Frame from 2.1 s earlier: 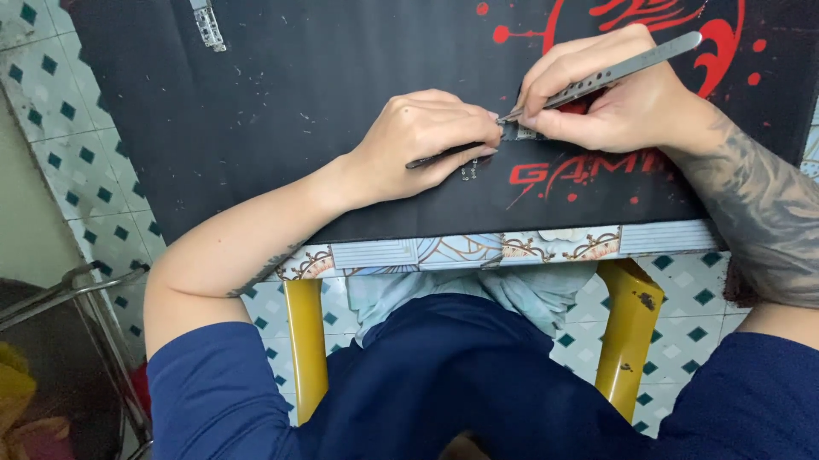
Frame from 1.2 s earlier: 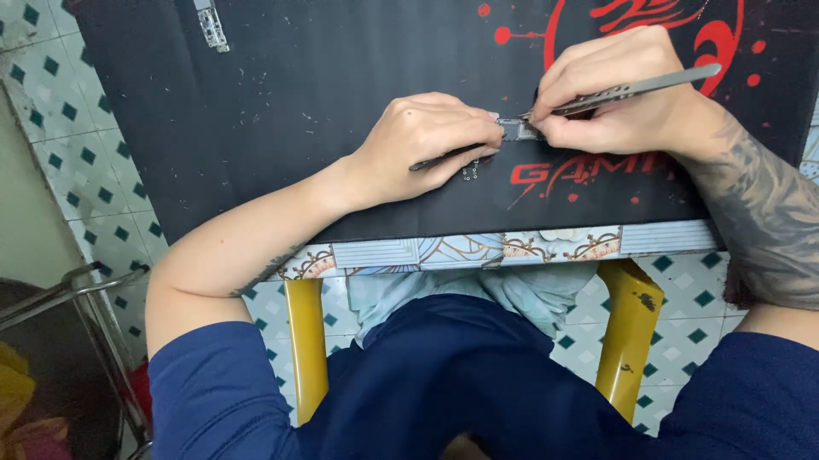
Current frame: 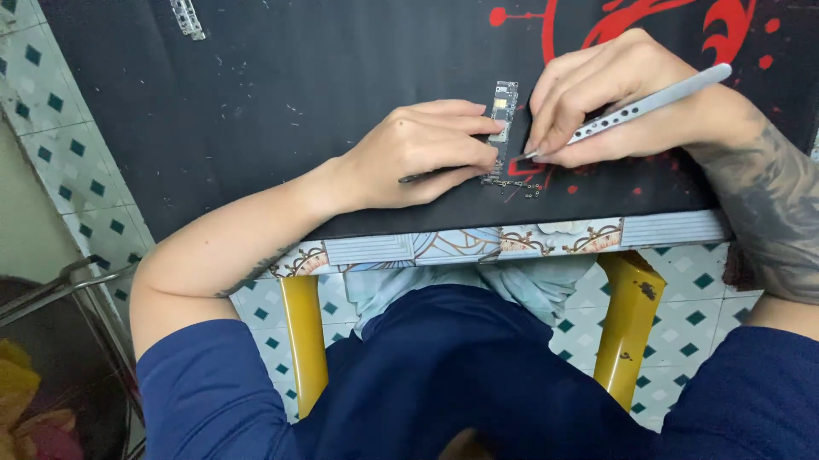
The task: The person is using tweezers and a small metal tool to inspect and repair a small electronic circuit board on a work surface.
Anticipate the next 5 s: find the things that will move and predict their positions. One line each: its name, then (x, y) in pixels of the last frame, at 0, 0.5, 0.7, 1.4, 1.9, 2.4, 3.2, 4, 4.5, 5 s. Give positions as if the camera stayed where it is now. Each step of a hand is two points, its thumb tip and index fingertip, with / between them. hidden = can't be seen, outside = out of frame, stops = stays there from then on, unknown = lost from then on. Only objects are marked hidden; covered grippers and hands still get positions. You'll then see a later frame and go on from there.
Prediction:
silver perforated tweezers: (623, 115) (611, 123) (616, 117) (610, 123) (610, 119) (634, 86) (612, 100) (639, 22) (633, 13) (593, 37)
thin black metal tool: (442, 169) (443, 163) (443, 162) (443, 162) (444, 163) (440, 163) (430, 152) (415, 127) (414, 120) (449, 184)
left hand: (485, 165)/(491, 168) (486, 160)/(485, 166) (486, 160)/(485, 166) (486, 158)/(485, 165) (486, 164)/(485, 167) (482, 159)/(478, 162) (481, 135)/(482, 127) (467, 104)/(454, 112) (474, 122)/(459, 121) (477, 153)/(505, 149)
right hand: (542, 164)/(551, 157) (534, 166)/(541, 160) (535, 158)/(542, 153) (532, 166)/(543, 161) (533, 161)/(543, 156) (537, 133)/(558, 124) (504, 114)/(519, 108) (549, 23)/outside (549, 8)/(559, 11) (546, 25)/(525, 40)

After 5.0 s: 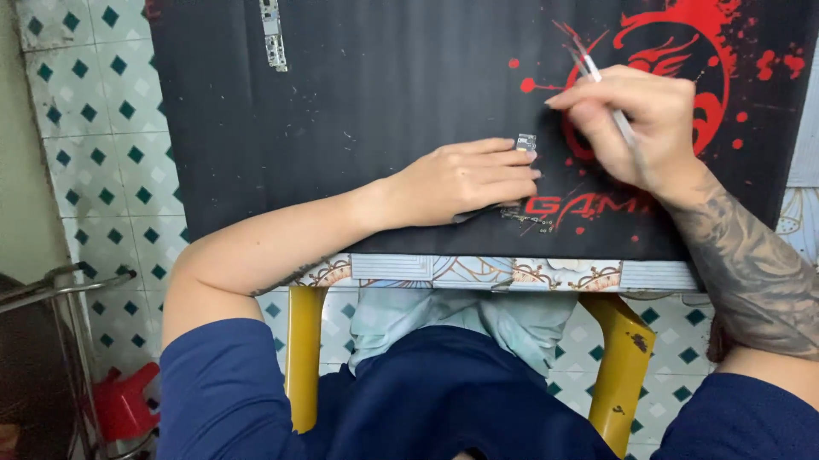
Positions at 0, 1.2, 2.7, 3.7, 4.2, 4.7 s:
L-shaped circuit board: (521, 170) (508, 169) (516, 194) (546, 156) (552, 158) (552, 159)
silver perforated tweezers: (610, 106) (619, 127) (564, 154) (562, 155) (616, 125) (615, 133)
thin black metal tool: (479, 212) (476, 164) (483, 164) (479, 155) (470, 165) (472, 168)
left hand: (505, 188)/(530, 188) (513, 165)/(520, 157) (513, 170)/(521, 157) (507, 153)/(517, 151) (506, 156)/(523, 150) (511, 175)/(523, 162)
right hand: (574, 93)/(556, 103) (571, 112)/(567, 105) (523, 163)/(537, 123) (530, 163)/(533, 136) (569, 113)/(565, 102) (560, 120)/(560, 106)

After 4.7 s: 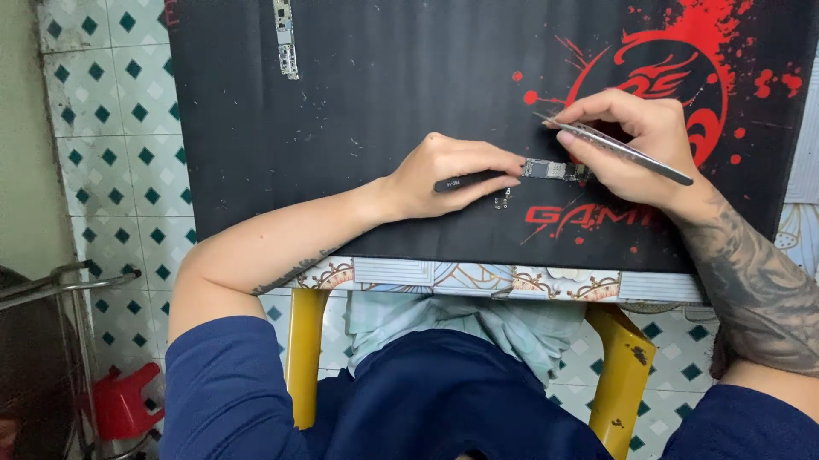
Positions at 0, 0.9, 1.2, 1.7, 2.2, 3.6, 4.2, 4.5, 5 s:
silver perforated tweezers: (613, 147) (633, 140) (637, 134) (639, 141) (632, 148) (633, 139) stops
right hand: (560, 133)/(560, 120) (563, 129)/(576, 131) (559, 152)/(581, 147) (560, 167)/(582, 165) (559, 171)/(576, 171) (560, 161)/(576, 163) stops

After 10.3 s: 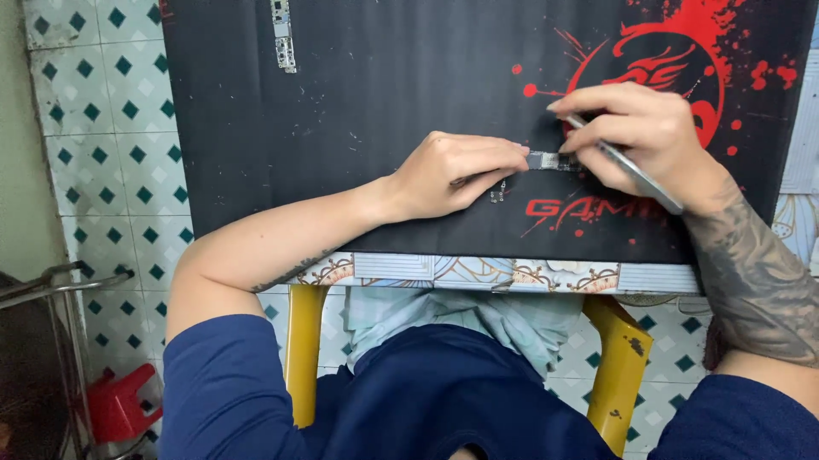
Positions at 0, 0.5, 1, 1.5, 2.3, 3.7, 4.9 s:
L-shaped circuit board: (548, 161) (544, 166) (531, 171) (525, 151) stops
silver perforated tweezers: (619, 157) (576, 145) (585, 140) (588, 110) (675, 76) (623, 149) (625, 144)
thin black metal tool: (479, 175) (486, 237) (491, 231) (494, 237) (485, 180) (484, 161) (483, 162)
left hand: (510, 169)/(522, 169) (517, 231)/(534, 227) (520, 234)/(532, 238) (525, 245)/(541, 244) (515, 185)/(525, 181) (509, 162)/(511, 168) (508, 161)/(513, 168)
right hand: (577, 131)/(568, 154) (550, 116)/(535, 123) (532, 145)/(539, 118) (532, 131)/(549, 91) (625, 64)/(599, 76) (566, 166)/(584, 165) (563, 161)/(580, 162)

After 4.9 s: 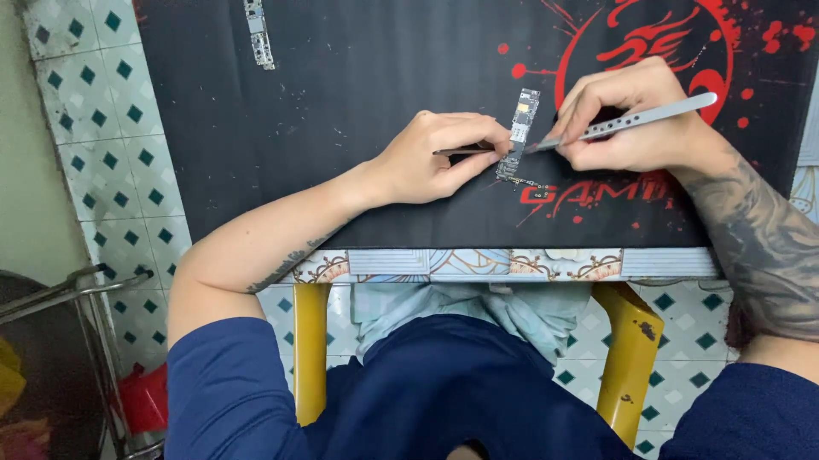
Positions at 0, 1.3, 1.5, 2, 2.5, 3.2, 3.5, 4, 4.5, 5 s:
silver perforated tweezers: (622, 123) (620, 123) (618, 123) (613, 129) (620, 123) (618, 120) (635, 102) (565, 132) (568, 146) (597, 119)
thin black metal tool: (470, 151) (469, 153) (469, 151) (469, 151) (469, 152) (469, 150) (468, 150) (456, 160) (448, 151) (460, 137)
left hand: (495, 149)/(501, 156) (493, 150)/(501, 157) (496, 149)/(501, 156) (495, 149)/(503, 153) (494, 148)/(502, 156) (494, 148)/(502, 156) (492, 150)/(500, 157) (498, 157)/(503, 154) (495, 145)/(495, 148) (488, 132)/(494, 135)
right hand: (557, 143)/(574, 145) (557, 143)/(567, 147) (554, 143)/(567, 147) (553, 144)/(566, 151) (554, 144)/(573, 146) (556, 140)/(570, 144) (564, 123)/(576, 126) (526, 121)/(516, 116) (517, 132)/(539, 112) (540, 110)/(553, 104)

